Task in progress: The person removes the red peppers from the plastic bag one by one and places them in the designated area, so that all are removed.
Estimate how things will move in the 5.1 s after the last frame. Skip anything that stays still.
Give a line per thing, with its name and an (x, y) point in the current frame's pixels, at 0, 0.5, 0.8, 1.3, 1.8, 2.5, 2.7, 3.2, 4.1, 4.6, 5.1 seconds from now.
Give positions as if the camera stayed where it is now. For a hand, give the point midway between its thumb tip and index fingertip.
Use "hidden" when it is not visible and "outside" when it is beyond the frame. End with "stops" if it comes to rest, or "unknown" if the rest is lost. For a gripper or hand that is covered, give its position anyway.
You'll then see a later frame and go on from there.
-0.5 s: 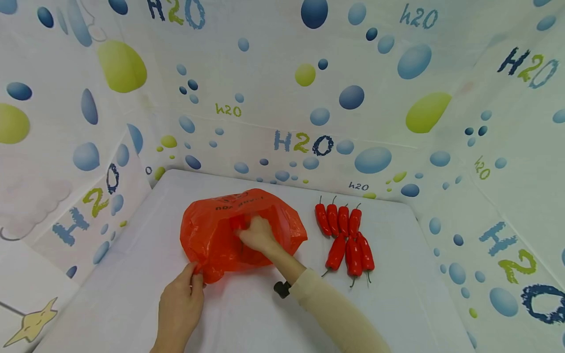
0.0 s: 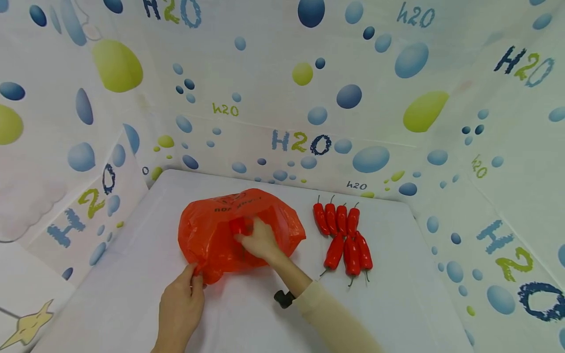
red chili pepper: (237, 227) (243, 229) (247, 230) (253, 235) (262, 239) (281, 242) (285, 243) (296, 245) (315, 248) (322, 248) (325, 252)
right hand: (233, 225) (238, 230) (242, 232) (249, 237) (257, 241) (277, 244) (281, 244) (292, 246) (310, 248) (314, 253) (319, 257)

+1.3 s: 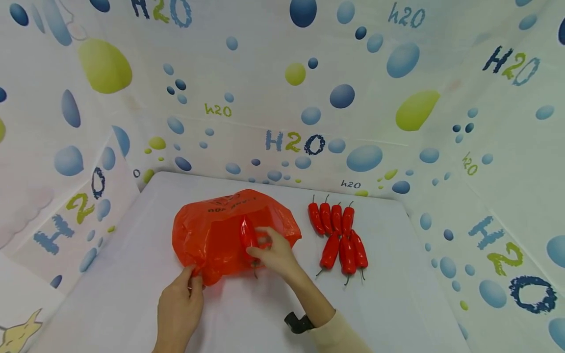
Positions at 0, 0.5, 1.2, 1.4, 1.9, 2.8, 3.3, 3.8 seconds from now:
red chili pepper: (248, 236) (257, 240) (277, 243) (281, 244) (292, 245) (311, 248) (317, 248) (321, 252)
right hand: (244, 239) (253, 243) (273, 245) (276, 245) (287, 247) (306, 248) (310, 253) (315, 257)

